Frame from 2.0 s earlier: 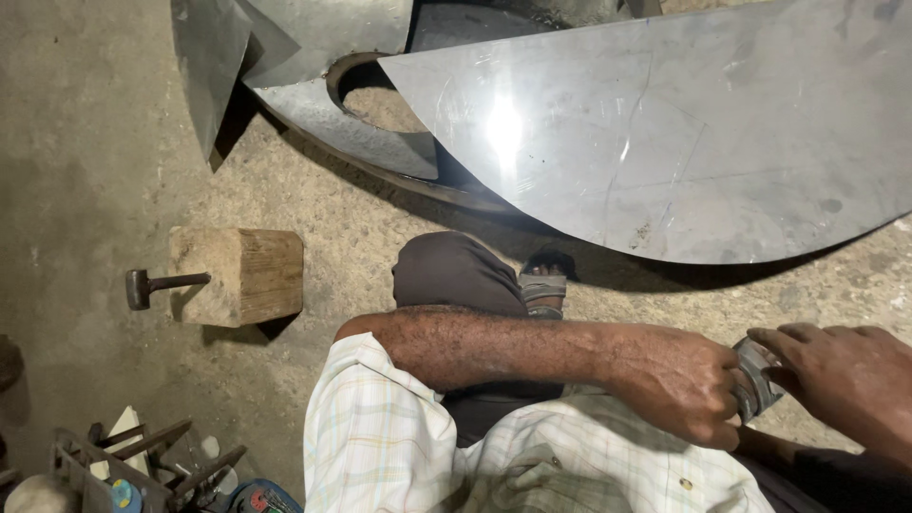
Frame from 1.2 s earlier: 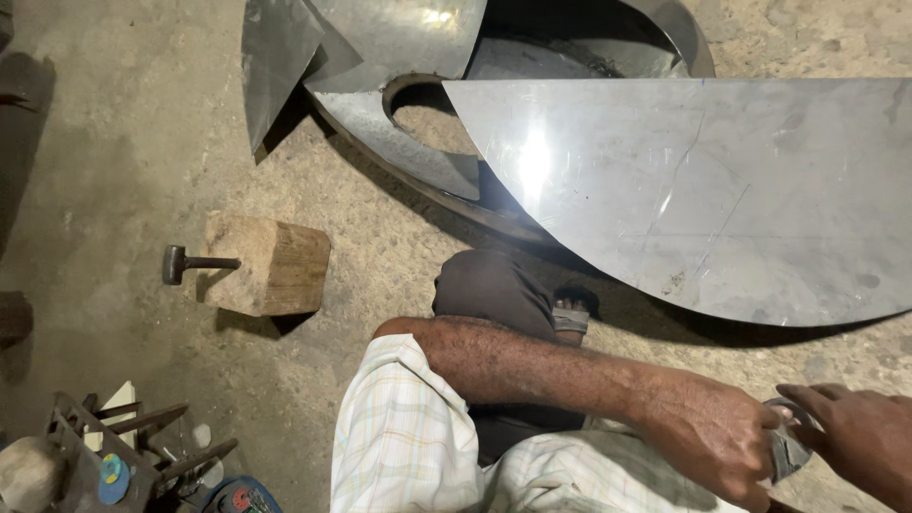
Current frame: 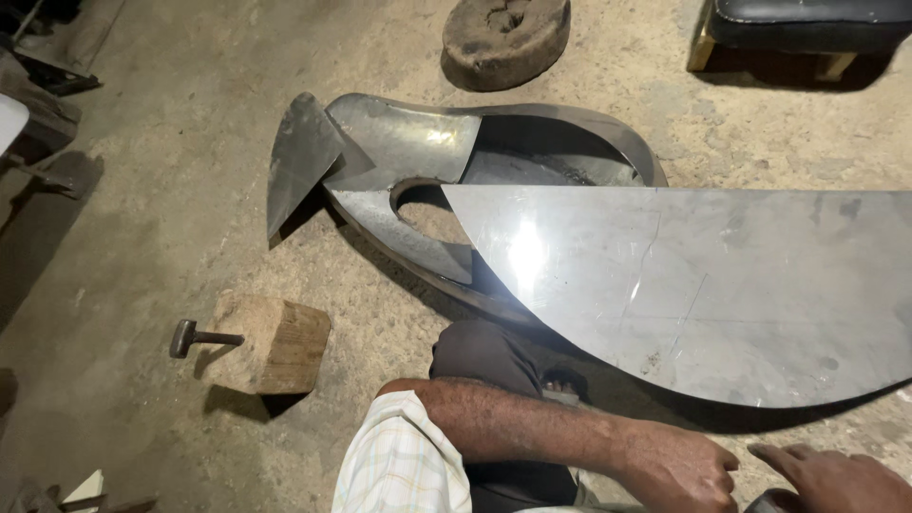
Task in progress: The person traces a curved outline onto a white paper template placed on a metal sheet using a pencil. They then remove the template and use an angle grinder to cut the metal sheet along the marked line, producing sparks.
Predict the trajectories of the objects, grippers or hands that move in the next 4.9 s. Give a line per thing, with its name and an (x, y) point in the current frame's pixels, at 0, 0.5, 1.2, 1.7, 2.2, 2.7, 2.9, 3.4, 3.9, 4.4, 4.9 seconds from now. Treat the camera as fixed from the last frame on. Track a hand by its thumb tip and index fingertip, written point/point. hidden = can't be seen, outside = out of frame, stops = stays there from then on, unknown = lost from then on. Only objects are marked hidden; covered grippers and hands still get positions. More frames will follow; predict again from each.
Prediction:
left hand: outside/(706, 509) outside/(714, 510) (695, 484)/(681, 460) (686, 500)/(678, 478) (687, 491)/(678, 468) (686, 490)/(674, 466) (689, 496)/(677, 470) (688, 501)/(690, 480) (689, 498)/(690, 480) (702, 489)/(687, 479) outside
right hand: (766, 497)/(757, 443) outside (795, 431)/(824, 364) (794, 450)/(799, 373) (781, 461)/(763, 387) (798, 465)/(768, 378) (801, 468)/(775, 384) (800, 467)/(771, 387) (804, 467)/(769, 383) (801, 468)/(772, 375) outside/(797, 452)

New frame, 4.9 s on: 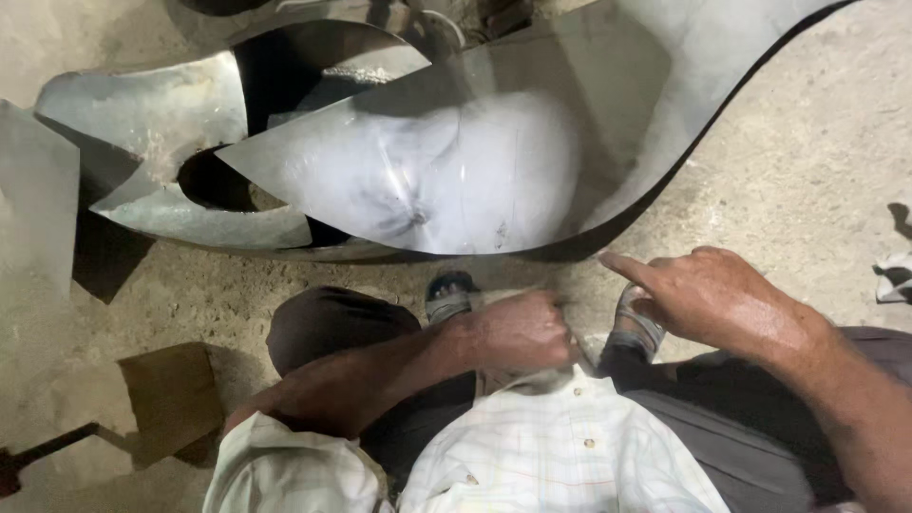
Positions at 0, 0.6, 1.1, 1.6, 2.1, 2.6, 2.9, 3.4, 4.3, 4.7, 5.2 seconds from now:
blue angle grinder: hidden hidden hidden hidden hidden hidden outside outside (614, 181) (521, 243) (528, 193)
left hand: (566, 359)/(569, 353) (554, 361)/(546, 351) (560, 364)/(548, 354) (557, 352)/(550, 347) (557, 349)/(547, 342) (566, 330)/(565, 330) (569, 309)/(577, 307) (555, 328)/(577, 328) (615, 281)/(592, 216) (542, 335)/(575, 256) (599, 280)/(562, 222)
right hand: (638, 317)/(604, 258) (636, 317)/(613, 264) (639, 323)/(619, 266) (636, 312)/(616, 263) (636, 314)/(615, 268) (638, 304)/(621, 256) (624, 230)/(618, 197) (591, 147)/(633, 37) (734, 320)/(819, 228) (588, 316)/(567, 221) (527, 311)/(590, 231)

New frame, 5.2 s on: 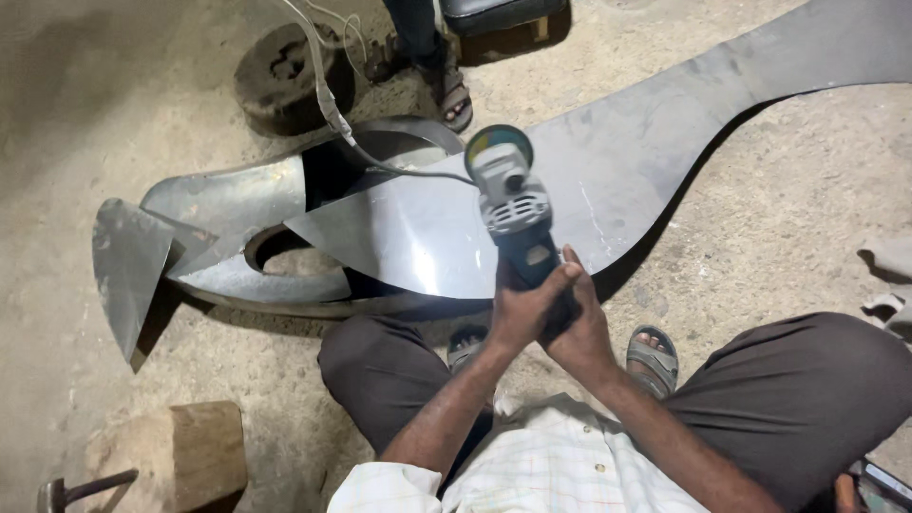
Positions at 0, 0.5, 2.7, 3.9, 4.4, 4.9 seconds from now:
blue angle grinder: (524, 235) (707, 258) hidden hidden (658, 305) (656, 292)
white power cord: (316, 71) (538, 283) (231, 454) (292, 494) stops
left hand: (574, 274)/(548, 243) (638, 348)/(629, 276) (246, 405)/(239, 411) outside (405, 397)/(409, 385) (403, 414)/(406, 406)
right hand: (528, 321)/(570, 249) (648, 320)/(660, 270) unknown

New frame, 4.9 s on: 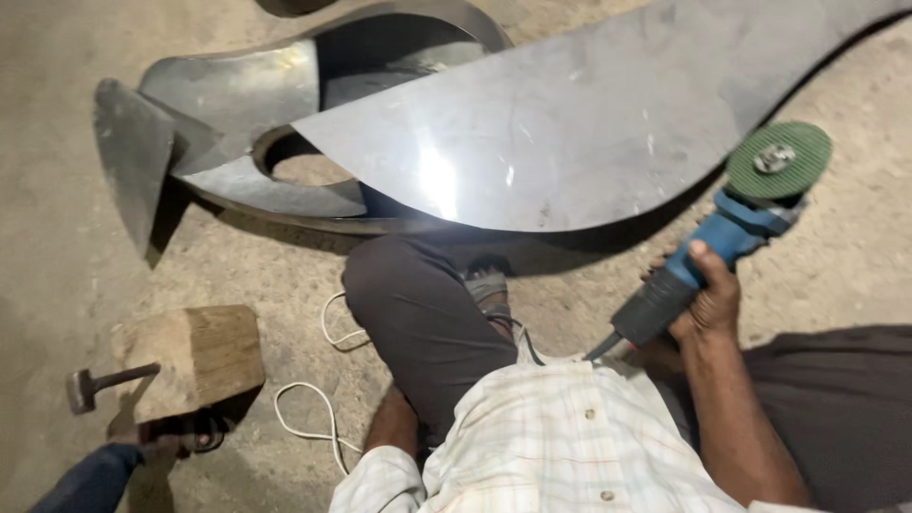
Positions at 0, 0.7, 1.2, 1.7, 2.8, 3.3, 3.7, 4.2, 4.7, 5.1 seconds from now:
blue angle grinder: (715, 239) (674, 237) (695, 225) (718, 219) (674, 210) (687, 217) (691, 228) (747, 223) (688, 273) (683, 309)
large fish-shaped metal sheet: (577, 121) (577, 121) (577, 121) (577, 121) (577, 121) (577, 121) (577, 121) (577, 121) (531, 145) (522, 164)
left hand: (416, 332)/(420, 325) (393, 240)/(398, 215) outside (669, 316)/(631, 245) (651, 307)/(640, 274) (653, 314)/(642, 275) (651, 324)/(636, 280) (486, 214)/(479, 185) (369, 176)/(337, 161) (432, 218)/(455, 208)
right hand: (697, 247)/(681, 247) (650, 243)/(652, 234) (674, 227)/(664, 228) (691, 227)/(690, 208) (724, 205)/(663, 201) (743, 217)/(674, 210) (753, 224)/(677, 218) (724, 224)/(737, 213) (668, 273)/(689, 256) (661, 304)/(678, 290)

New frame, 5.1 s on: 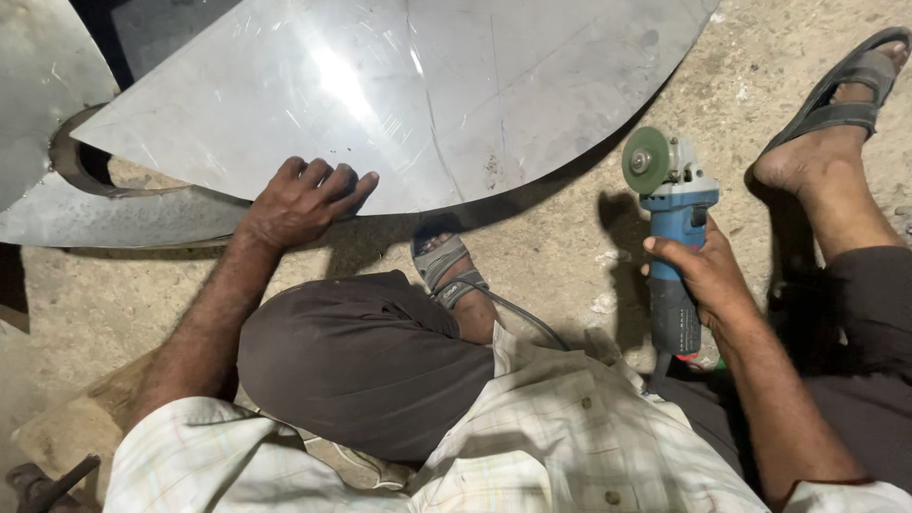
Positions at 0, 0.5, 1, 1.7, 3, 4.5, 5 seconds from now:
blue angle grinder: (677, 242) (648, 251) (627, 254) (628, 248) (625, 247) (623, 238) (624, 236)
large fish-shaped metal sheet: (442, 78) (472, 61) (473, 81) (470, 104) (464, 111) (486, 59) (516, 39)
left hand: (344, 194)/(371, 173) (399, 176)/(423, 147) (307, 86)/(240, 35) (314, 102)/(257, 57) (313, 101)/(263, 55) (319, 85)/(266, 45) (316, 84)/(260, 43)
right hand: (652, 244)/(666, 216) (624, 251)/(638, 224) (611, 246)/(615, 225) (612, 243)/(616, 226) (609, 238)/(617, 223) (608, 229)/(616, 214) (605, 224)/(612, 214)

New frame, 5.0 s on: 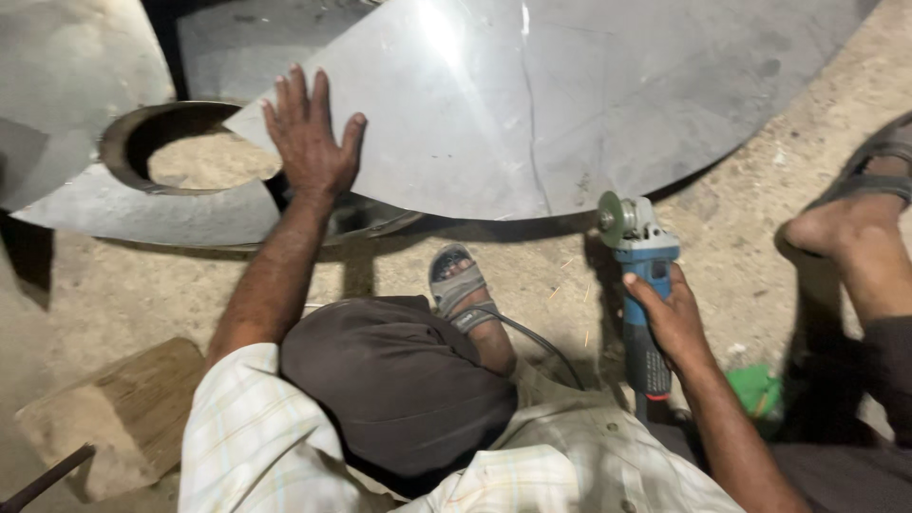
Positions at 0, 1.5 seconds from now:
large fish-shaped metal sheet: (556, 86) (510, 134)

